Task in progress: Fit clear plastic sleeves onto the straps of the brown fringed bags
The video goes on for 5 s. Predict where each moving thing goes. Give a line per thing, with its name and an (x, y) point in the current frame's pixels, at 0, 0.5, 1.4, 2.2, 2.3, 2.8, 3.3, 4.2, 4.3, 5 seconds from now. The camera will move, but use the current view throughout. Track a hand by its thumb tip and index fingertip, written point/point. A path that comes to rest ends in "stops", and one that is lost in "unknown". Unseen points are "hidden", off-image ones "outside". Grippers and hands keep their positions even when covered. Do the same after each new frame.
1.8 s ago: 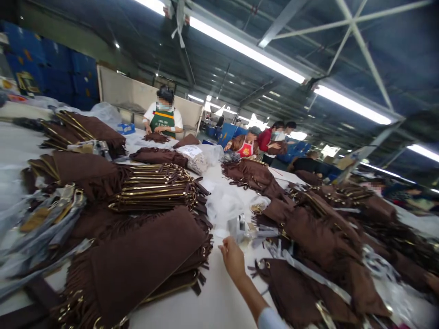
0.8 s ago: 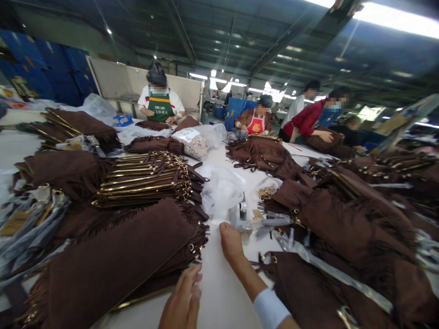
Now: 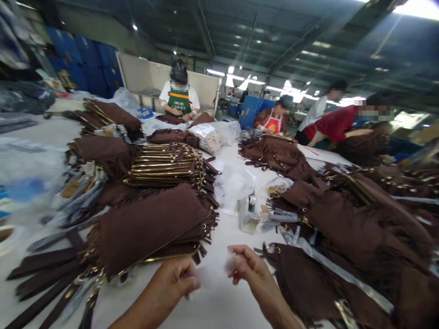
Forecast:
clear plastic sleeve: (213, 270) outside outside outside outside outside outside outside outside outside
brown fringed bag with strap: (147, 225) (147, 225) (147, 225) (136, 228) (134, 228) (119, 233) (127, 230) stops
left hand: (197, 282)/(194, 288) outside unknown
right hand: (233, 257)/(229, 254) (128, 312)/(137, 320) outside outside outside outside outside outside outside outside

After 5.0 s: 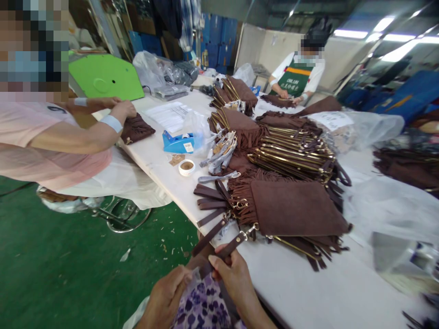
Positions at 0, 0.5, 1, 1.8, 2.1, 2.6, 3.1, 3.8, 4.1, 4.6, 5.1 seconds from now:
clear plastic sleeve: (191, 281) (199, 281) (215, 268) (236, 257) (240, 251) (246, 247) (245, 244) (245, 237) (246, 234) (250, 232) (252, 235)
brown fringed bag with strap: (292, 207) (291, 208) (296, 206) (298, 204) (301, 203) (301, 203) (298, 204) (294, 203) (295, 203) stops
left hand: (190, 276)/(190, 288) (201, 277)/(205, 286) (218, 266)/(218, 276) (237, 248)/(239, 241) (239, 240)/(237, 233) (244, 238)/(245, 232) (242, 232)/(243, 232) (245, 227)/(247, 229) (247, 226)/(247, 225) (250, 224)/(250, 222) (253, 220)/(254, 221)
right hand: (213, 256)/(218, 252) (213, 258)/(218, 252) (246, 236)/(240, 240) (253, 238)/(249, 249) (255, 237)/(250, 249) (259, 250)/(251, 239) (260, 247)/(253, 241) (257, 229)/(246, 234) (258, 230)/(249, 236) (262, 231)/(253, 237) (262, 239)/(259, 237)

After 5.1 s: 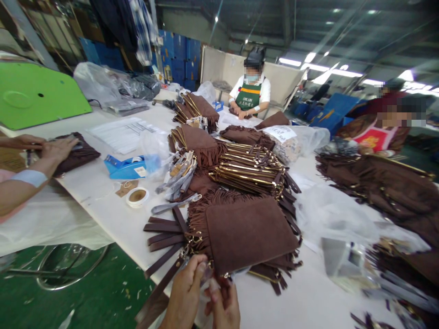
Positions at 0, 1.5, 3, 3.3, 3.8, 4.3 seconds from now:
clear plastic sleeve: (205, 279) (189, 318) outside stops
left hand: (204, 261)/(208, 259) (200, 305)/(197, 304) (195, 324)/(193, 321) (197, 321)/(197, 317) (195, 328)/(195, 318) (196, 322)/(194, 321)
right hand: (214, 283)/(216, 276) (203, 306)/(200, 301) (209, 314)/(202, 320) (212, 310)/(203, 319) (203, 314)/(204, 314) (202, 318)/(200, 317)

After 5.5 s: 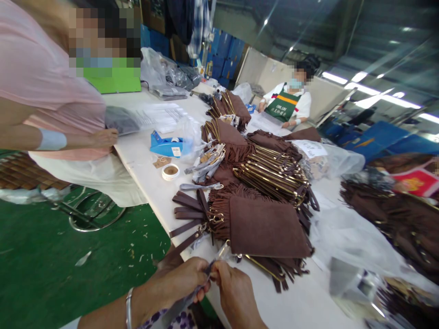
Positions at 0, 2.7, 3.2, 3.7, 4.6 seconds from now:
right hand: (221, 276)/(214, 277) (384, 320)/(377, 325) outside (215, 287)/(209, 291) (214, 282)/(207, 264)

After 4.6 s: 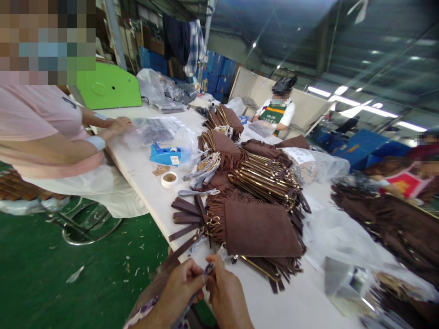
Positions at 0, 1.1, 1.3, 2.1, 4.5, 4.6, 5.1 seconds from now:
clear plastic sleeve: (201, 281) (200, 280) (199, 284) (205, 291) (209, 286) (216, 284) (216, 285)
brown fringed bag with strap: (258, 228) (260, 228) (259, 229) (262, 230) (260, 230) (267, 233) (265, 232)
right hand: (212, 280)/(205, 264) (207, 272)/(204, 283) (210, 274)/(208, 284) (214, 280)/(213, 292) (268, 248)/(260, 254) (267, 247)/(260, 255) unknown

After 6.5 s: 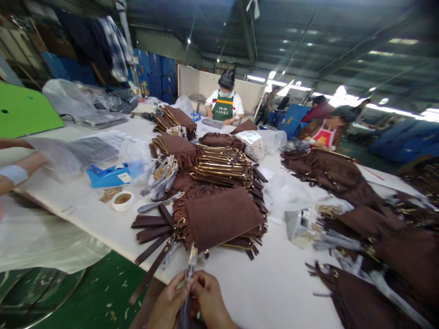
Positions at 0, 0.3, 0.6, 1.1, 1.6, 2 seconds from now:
clear plastic sleeve: (187, 286) (183, 292) (182, 290) (181, 287) (178, 279) (181, 279)
left hand: (193, 282)/(195, 272) (191, 275)/(192, 271) (193, 269)/(194, 280) (181, 281)/(182, 283) (180, 278)/(179, 286) (182, 279)/(179, 286)

